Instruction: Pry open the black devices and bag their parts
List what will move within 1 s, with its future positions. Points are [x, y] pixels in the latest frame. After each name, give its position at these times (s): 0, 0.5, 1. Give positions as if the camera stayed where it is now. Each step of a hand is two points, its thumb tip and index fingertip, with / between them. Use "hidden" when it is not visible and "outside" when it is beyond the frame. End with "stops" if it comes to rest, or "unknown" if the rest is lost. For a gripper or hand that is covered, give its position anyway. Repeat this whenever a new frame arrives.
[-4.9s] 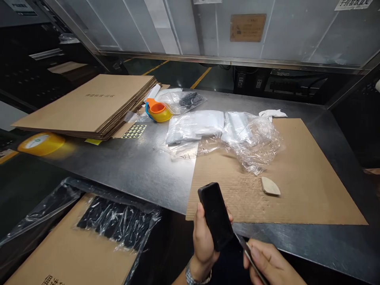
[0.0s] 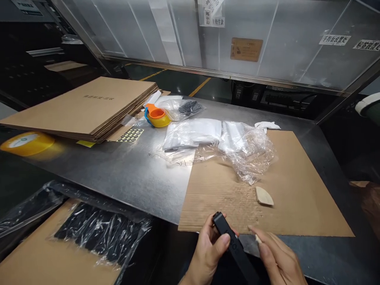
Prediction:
metal utility knife: [256, 246] [246, 245] [245, 241]
left hand: [228, 232]/[225, 217] [231, 239]/[228, 222] [231, 243]/[230, 225]
right hand: [262, 249]/[249, 231] [251, 253]/[242, 235] [251, 246]/[242, 232]

